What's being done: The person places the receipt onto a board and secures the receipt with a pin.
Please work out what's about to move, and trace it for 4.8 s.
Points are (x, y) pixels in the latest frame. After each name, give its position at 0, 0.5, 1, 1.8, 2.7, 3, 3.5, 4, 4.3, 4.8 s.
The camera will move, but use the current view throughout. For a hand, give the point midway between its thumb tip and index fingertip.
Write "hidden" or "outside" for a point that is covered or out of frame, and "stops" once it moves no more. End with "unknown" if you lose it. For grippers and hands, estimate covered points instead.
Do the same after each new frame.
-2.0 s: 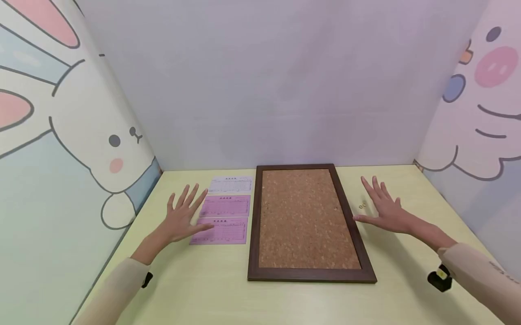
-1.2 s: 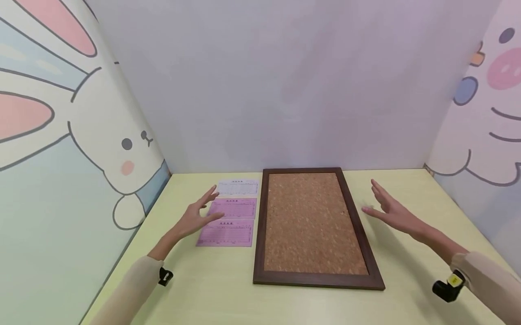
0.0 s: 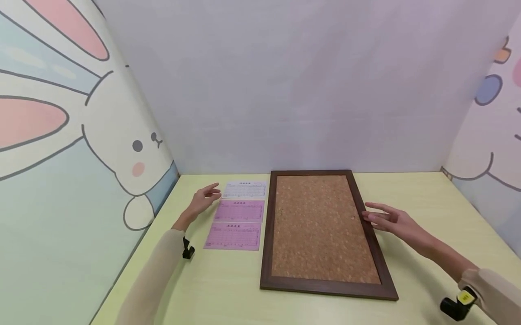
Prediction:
white receipt: (245, 190) (245, 190) (245, 190) (245, 189) (241, 186) (241, 183) (252, 180) (266, 184) (275, 184) (290, 192)
left hand: (217, 190) (220, 189) (226, 189) (227, 190) (219, 187) (217, 185) (226, 185) (240, 188) (247, 189) (263, 195)
right hand: (374, 213) (368, 219) (364, 220) (364, 222) (365, 222) (368, 222) (362, 213) (351, 204) (344, 202) (330, 202)

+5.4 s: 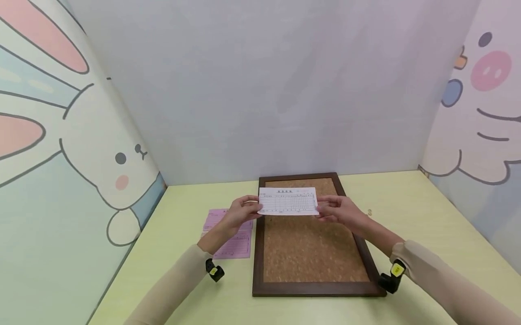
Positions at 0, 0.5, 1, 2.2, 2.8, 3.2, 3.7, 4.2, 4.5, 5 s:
white receipt: (288, 201) (295, 201) (300, 201) (295, 192) (296, 192) (296, 191) (296, 192) stops
left hand: (262, 204) (268, 206) (273, 206) (270, 197) (272, 195) (273, 195) (274, 195) (275, 195) (275, 194) (281, 198)
right hand: (318, 205) (326, 205) (330, 205) (323, 197) (323, 195) (323, 195) (322, 195) (323, 196) (323, 198) (326, 201)

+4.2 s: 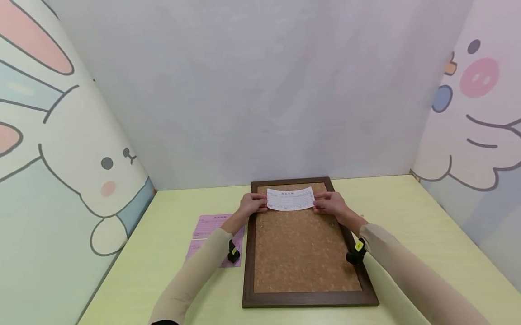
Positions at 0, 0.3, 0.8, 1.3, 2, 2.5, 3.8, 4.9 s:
small green push pin: hidden hidden hidden hidden (358, 221) (358, 221) (354, 222) (334, 230)
right hand: (316, 201) (316, 203) (318, 206) (330, 204) (358, 209) (365, 223) (358, 226) (336, 235)

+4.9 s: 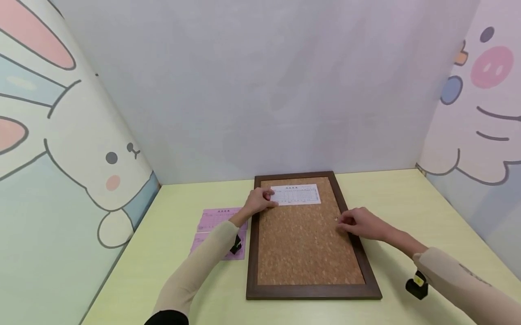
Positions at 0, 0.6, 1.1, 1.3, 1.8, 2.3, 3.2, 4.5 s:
small green push pin: (338, 225) (333, 234) (334, 232) (333, 231) (334, 232) (323, 195) (291, 187) (290, 186)
right hand: (340, 230) (336, 240) (336, 231) (336, 232) (339, 234) (326, 200) (294, 189) (294, 189)

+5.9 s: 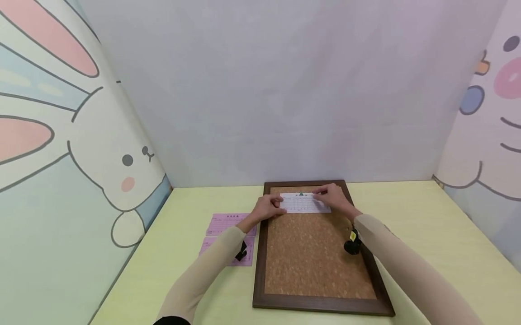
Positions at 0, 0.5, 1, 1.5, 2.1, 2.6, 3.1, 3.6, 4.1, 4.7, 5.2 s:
pink receipt: (225, 223) (225, 223) (225, 223) (225, 223) (225, 223) (232, 225) (232, 223) (230, 225) (226, 223) (230, 221) (246, 222)
left hand: (285, 208) (284, 208) (267, 212) (230, 214) (213, 221) (215, 223) (215, 223) (209, 222) (203, 221) (204, 219) (220, 217)
right hand: (316, 196) (336, 202) (348, 213) (351, 222) (354, 230) (354, 233) (352, 233) (347, 233) (333, 231) (320, 231) (316, 231)

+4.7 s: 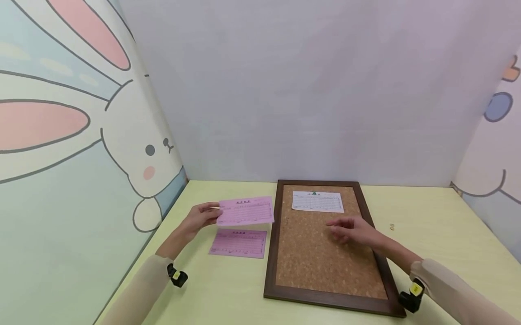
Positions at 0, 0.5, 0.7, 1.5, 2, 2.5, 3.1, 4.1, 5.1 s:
pink receipt: (245, 211) (261, 213) (266, 214) (297, 231) (309, 231) (318, 226) stops
left hand: (218, 211) (233, 210) (238, 212) (271, 226) (283, 226) (290, 224) (293, 228) (296, 232) (295, 233)
right hand: (331, 230) (327, 229) (327, 228) (327, 238) (338, 236) (344, 229) (346, 229) (346, 233) (400, 222)

